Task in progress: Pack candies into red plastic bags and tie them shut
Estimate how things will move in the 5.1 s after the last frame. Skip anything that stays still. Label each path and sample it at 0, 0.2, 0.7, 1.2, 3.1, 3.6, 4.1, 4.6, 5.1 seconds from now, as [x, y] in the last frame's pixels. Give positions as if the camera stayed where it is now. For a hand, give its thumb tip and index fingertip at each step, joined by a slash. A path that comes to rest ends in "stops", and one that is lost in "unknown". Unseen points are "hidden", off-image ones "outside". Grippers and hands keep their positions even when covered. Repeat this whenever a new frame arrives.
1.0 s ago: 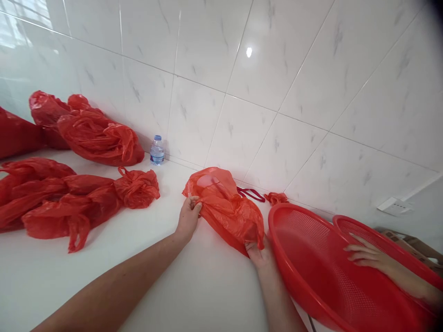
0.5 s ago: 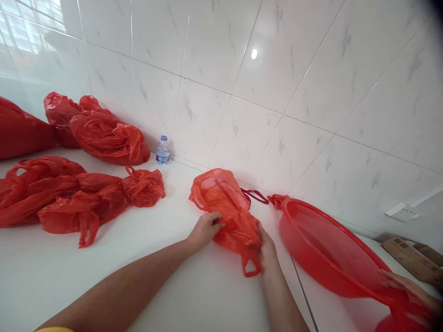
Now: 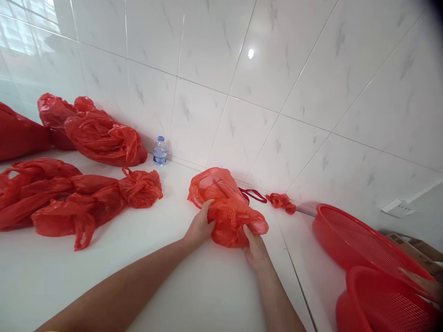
red plastic bag: [234, 223] [240, 229] [235, 219] [237, 229] [213, 228] [225, 232] [226, 232] [225, 237] [227, 256]
left hand: [213, 220]/[214, 201] [220, 229]/[235, 217] [205, 217]/[212, 199] [210, 223]/[218, 223] [218, 229]/[217, 223] [207, 239]/[222, 222] unknown
right hand: [245, 225]/[241, 216] [233, 231]/[237, 214] [261, 230]/[266, 223] [266, 229]/[275, 220] [231, 242]/[222, 226] [248, 226]/[247, 225] [247, 229]/[243, 235] [237, 256]/[235, 232] [237, 229]/[239, 226]

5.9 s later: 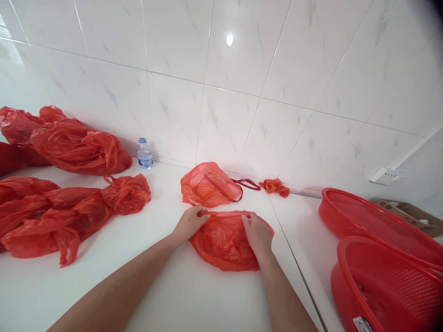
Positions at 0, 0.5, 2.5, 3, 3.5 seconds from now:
right hand: [246, 216]/[245, 220] [239, 225]/[236, 220] unknown

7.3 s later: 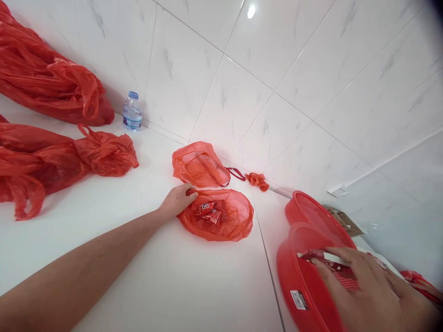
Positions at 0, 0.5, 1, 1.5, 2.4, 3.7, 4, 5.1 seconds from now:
handful of red and white candy packets: [332, 266] [219, 211] [214, 211] [218, 213] [212, 209] stops
left hand: [197, 194]/[194, 197] [197, 193]/[195, 197] [198, 193]/[198, 195] [197, 189]/[196, 191] [198, 188]/[196, 187] unknown
right hand: [314, 260]/[318, 249] [223, 208]/[226, 202] [211, 218]/[218, 202] [220, 216]/[219, 207] [234, 209]/[232, 203] [227, 214]/[226, 203] stops

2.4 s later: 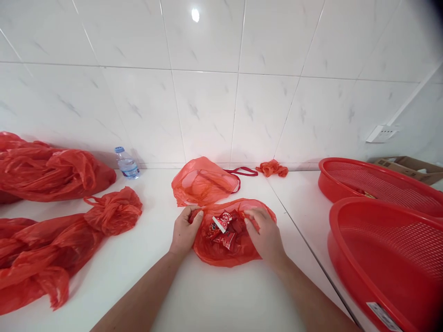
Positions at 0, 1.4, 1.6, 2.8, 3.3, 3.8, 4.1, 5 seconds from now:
red plastic bag: [230, 232] [228, 234] [229, 234] [229, 236] [240, 234] [235, 238] [231, 235] [220, 207]
right hand: [248, 219]/[244, 213] [245, 226]/[241, 213] [246, 226]/[241, 213] [245, 227]/[242, 214] [245, 227]/[244, 215] [245, 224]/[241, 212] [258, 218]/[253, 213] [278, 210]/[272, 206]

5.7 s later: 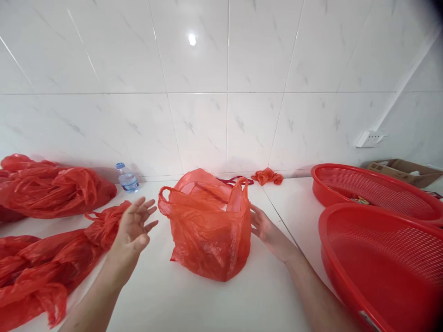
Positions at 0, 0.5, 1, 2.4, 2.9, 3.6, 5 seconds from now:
red plastic bag: [210, 235] [211, 230] [210, 229] [218, 252] [216, 251] [219, 253] [230, 249]
left hand: [151, 228]/[148, 198] [187, 216]/[193, 214] [186, 220]/[193, 220] [220, 238]/[211, 214] [204, 224]/[206, 227] [213, 232]/[210, 237] [245, 305]/[239, 315]
right hand: [261, 231]/[247, 204] [242, 215]/[240, 207] [236, 201]/[232, 201] unknown

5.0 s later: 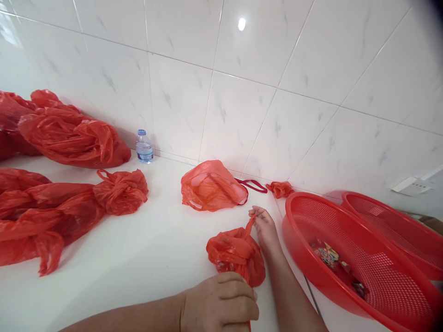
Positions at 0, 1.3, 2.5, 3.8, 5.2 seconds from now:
red plastic bag: [236, 256] [235, 262] [141, 192] [75, 184] [75, 184]
red plastic bag: [213, 186] [213, 186] [213, 186] [213, 186] [236, 221]
left hand: outside [249, 307]/[244, 293] [130, 188]/[136, 178] [196, 203]/[189, 185] [199, 213]/[193, 215]
right hand: [256, 215]/[255, 209] [255, 213]/[253, 219] [251, 212]/[246, 209] [220, 235]/[223, 216] [230, 226]/[231, 212]

